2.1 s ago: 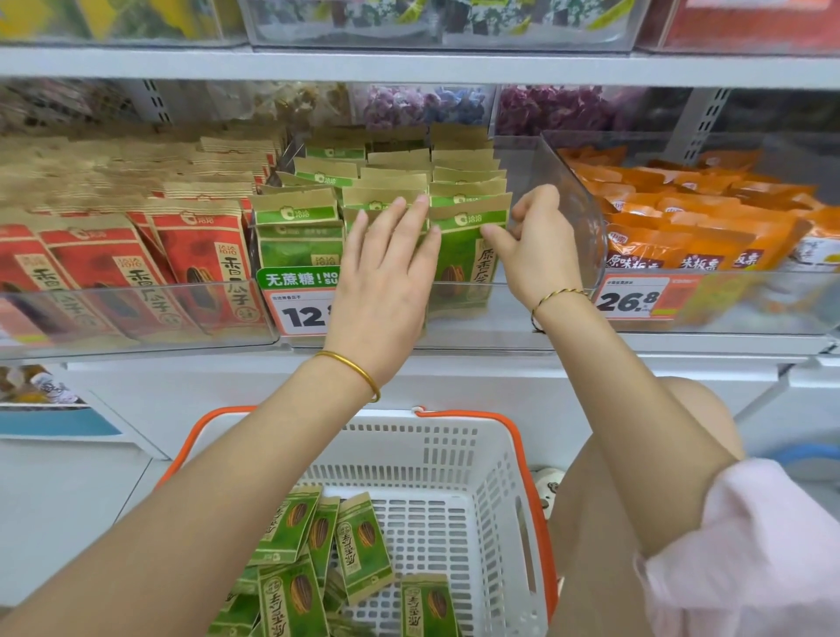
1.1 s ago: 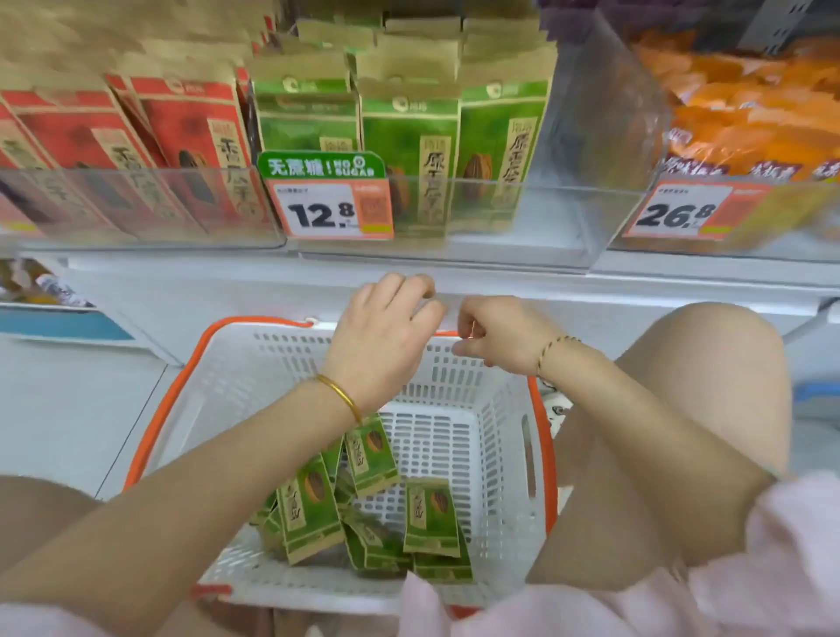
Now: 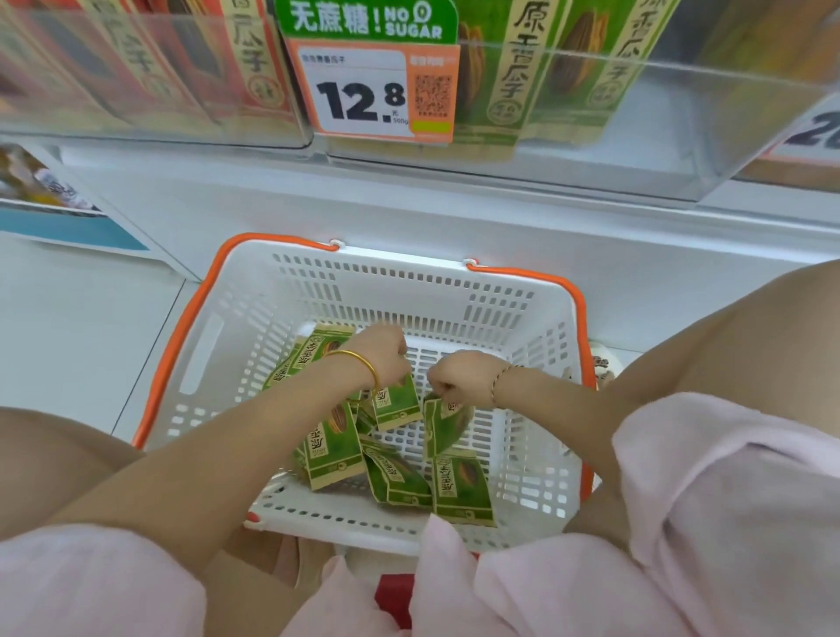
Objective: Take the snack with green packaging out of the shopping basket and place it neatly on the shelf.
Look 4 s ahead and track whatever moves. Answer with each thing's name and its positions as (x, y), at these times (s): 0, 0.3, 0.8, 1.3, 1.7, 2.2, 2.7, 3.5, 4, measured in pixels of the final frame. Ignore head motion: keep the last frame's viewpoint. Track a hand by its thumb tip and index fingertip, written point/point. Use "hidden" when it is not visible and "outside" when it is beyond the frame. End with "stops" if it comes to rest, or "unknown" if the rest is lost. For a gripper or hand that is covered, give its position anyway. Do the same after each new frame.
green sunflower seed packet: (446, 423) (472, 363) (690, 103) outside (618, 33) (607, 73) stops
green sunflower seed packet: (394, 475) (394, 475) (394, 475) (394, 475) (394, 475) (394, 475) (408, 488) (460, 407) hidden
left hand: (410, 357)/(400, 364) (446, 331)/(438, 328) outside outside (508, 43)/outside (389, 314)/(412, 298) (396, 512)/(407, 471) (434, 324)/(432, 321) outside
right hand: (451, 392)/(452, 395) (478, 321)/(485, 324) (662, 123)/(708, 7) outside outside (463, 310)/(462, 293) (442, 395)/(441, 383) (464, 368)/(414, 344) outside

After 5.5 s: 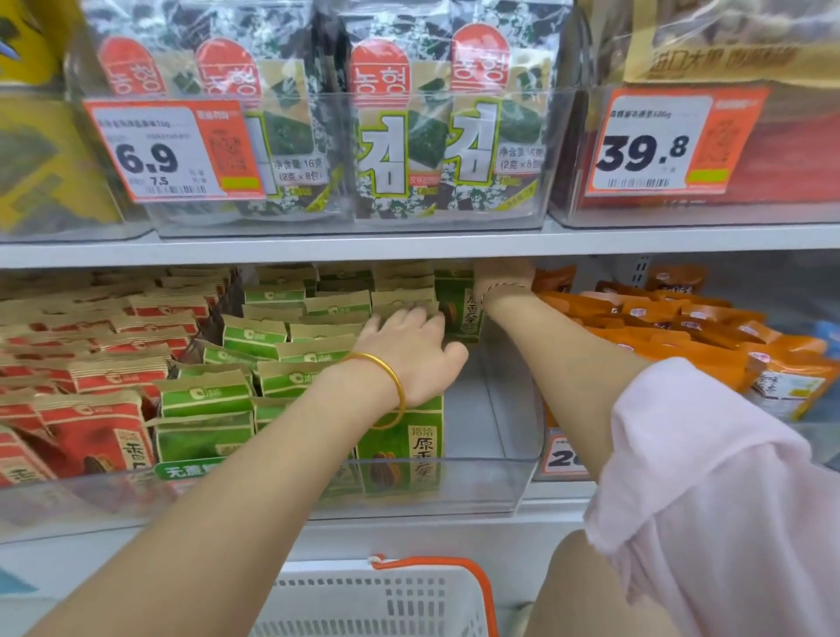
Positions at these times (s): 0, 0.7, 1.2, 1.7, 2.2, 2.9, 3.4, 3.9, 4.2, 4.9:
green sunflower seed packet: (458, 305) (459, 284) (457, 324) (457, 324) (457, 324) (457, 324) hidden hidden hidden hidden
green sunflower seed packet: outside outside outside outside outside outside (537, 361) (466, 314) (463, 321) (466, 306)
left hand: (454, 338)/(442, 309) (449, 349)/(434, 306) (400, 531)/(417, 490) outside outside (413, 512)/(406, 507) (462, 355)/(443, 326) (471, 369)/(452, 328) (473, 380)/(449, 338) (463, 407)/(446, 336)
right hand: (475, 266)/(480, 259) (446, 326)/(452, 275) (503, 520)/(459, 463) outside outside (425, 542)/(442, 529) (552, 346)/(561, 341) (502, 286)/(493, 269) (497, 295)/(492, 264) (455, 372)/(452, 338)

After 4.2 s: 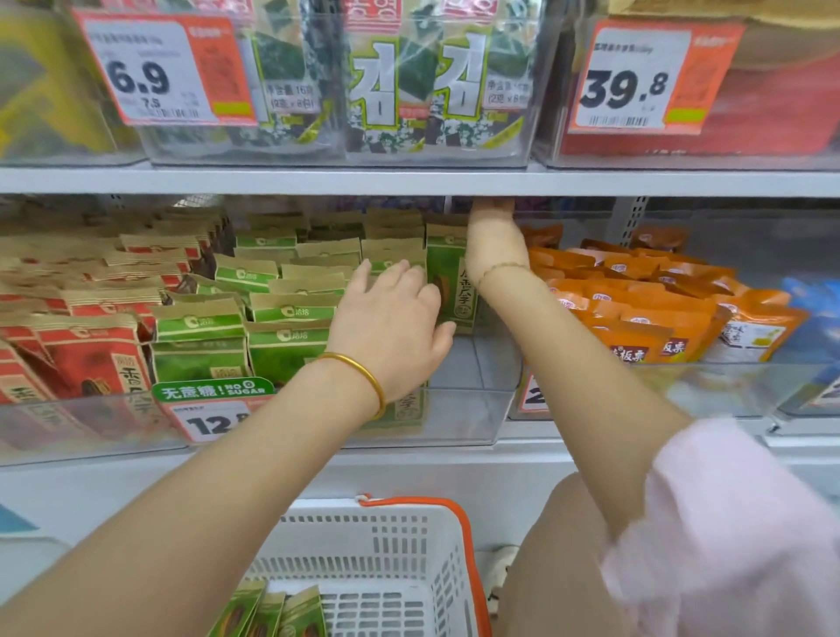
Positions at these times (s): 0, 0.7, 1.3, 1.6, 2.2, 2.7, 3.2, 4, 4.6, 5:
green sunflower seed packet: outside outside outside outside outside outside (301, 614) (513, 306) (455, 280) (446, 283)
left hand: (456, 313)/(435, 279) (446, 339)/(433, 276) (427, 357)/(414, 311) (309, 505)/(333, 478) outside outside (306, 554)/(299, 573) (443, 279)/(437, 231) (449, 316)/(425, 269) (447, 317)/(429, 268)
right hand: (484, 244)/(480, 215) (442, 322)/(440, 291) (468, 349)/(457, 286) (411, 512)/(354, 447) outside/(313, 631) outside/(341, 631) (318, 612)/(323, 573) (529, 257)/(552, 216) (491, 249)/(487, 233) (479, 249)/(473, 213)

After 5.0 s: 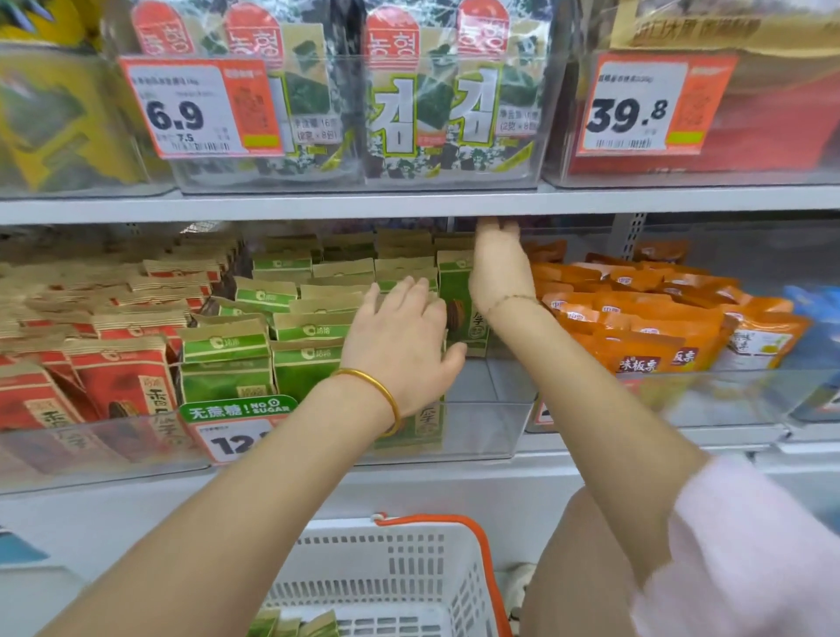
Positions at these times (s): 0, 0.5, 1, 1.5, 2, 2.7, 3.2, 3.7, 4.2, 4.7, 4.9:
green sunflower seed packet: (459, 299) (465, 282) (458, 290) (458, 290) (458, 290) (458, 290) (458, 290) hidden hidden hidden hidden
green sunflower seed packet: outside outside outside outside outside outside (457, 429) (481, 293) (467, 307) (459, 298) (468, 297)
left hand: (465, 332)/(444, 285) (448, 341)/(438, 289) (361, 419)/(381, 388) outside/(225, 631) outside outside/(328, 591) (436, 400)/(436, 359) (437, 310)/(436, 284) (445, 325)/(430, 301) (437, 336)/(419, 321) (434, 347)/(418, 321)
right hand: (490, 266)/(483, 232) (451, 353)/(443, 314) (445, 426)/(413, 400) outside outside/(327, 622) (340, 612)/(341, 584) (443, 408)/(455, 344) (484, 283)/(512, 250) (480, 291)/(480, 249) (489, 300)/(475, 273) (457, 342)/(443, 322)

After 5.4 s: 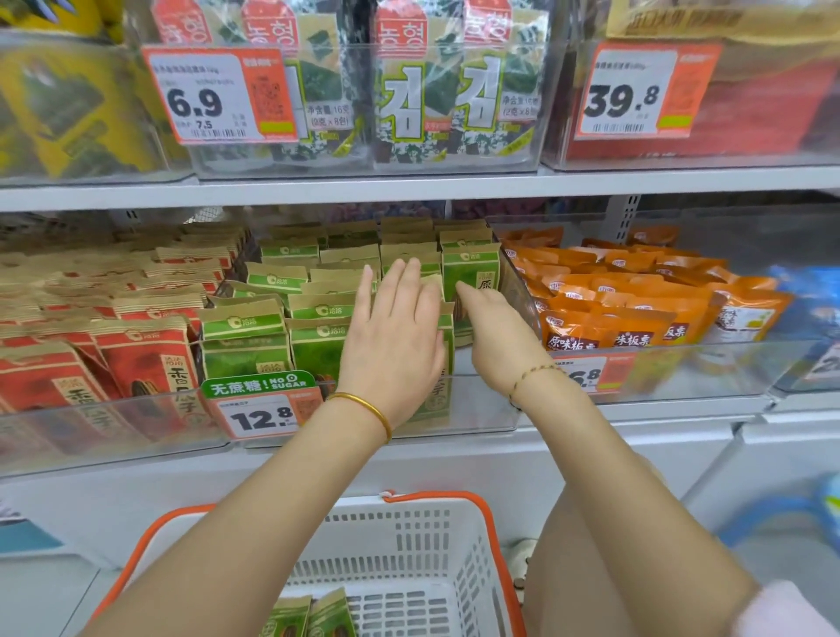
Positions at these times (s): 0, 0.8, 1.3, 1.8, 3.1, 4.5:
green sunflower seed packet: (289, 617) (289, 617) outside (330, 632) (495, 262) (472, 300)
left hand: (434, 331)/(423, 295) outside outside outside/(305, 585) (460, 240)/(456, 215) (473, 296)/(442, 276)
right hand: (482, 336)/(456, 275) (370, 613)/(357, 603) (359, 629)/(358, 605) (343, 615)/(337, 559) (502, 247)/(512, 211) (481, 256)/(493, 248)

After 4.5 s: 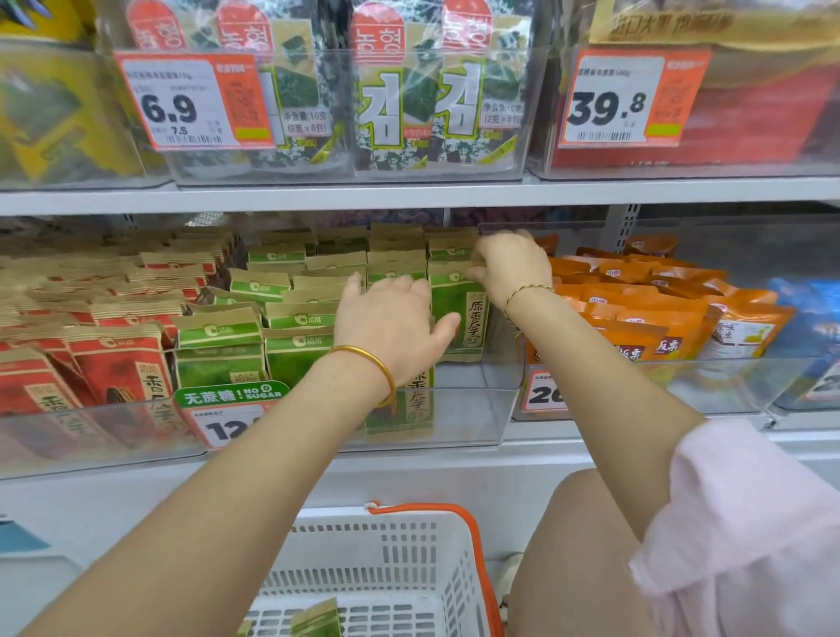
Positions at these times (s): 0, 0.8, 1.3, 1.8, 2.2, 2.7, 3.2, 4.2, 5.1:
green sunflower seed packet: (316, 620) (316, 620) (316, 620) outside outside (437, 419) (463, 299) (462, 331) hidden
left hand: (455, 307)/(425, 285) (353, 457)/(367, 435) outside outside (327, 631)/(320, 617) (439, 399)/(422, 364) (430, 274)/(434, 223) (413, 334)/(416, 311) outside
right hand: (468, 264)/(482, 257) (390, 448)/(400, 432) (328, 632)/(333, 605) (345, 627)/(356, 601) (346, 633)/(331, 563) (429, 412)/(430, 351) (473, 299)/(488, 253) (476, 310)/(497, 295) (313, 626)/(332, 613)

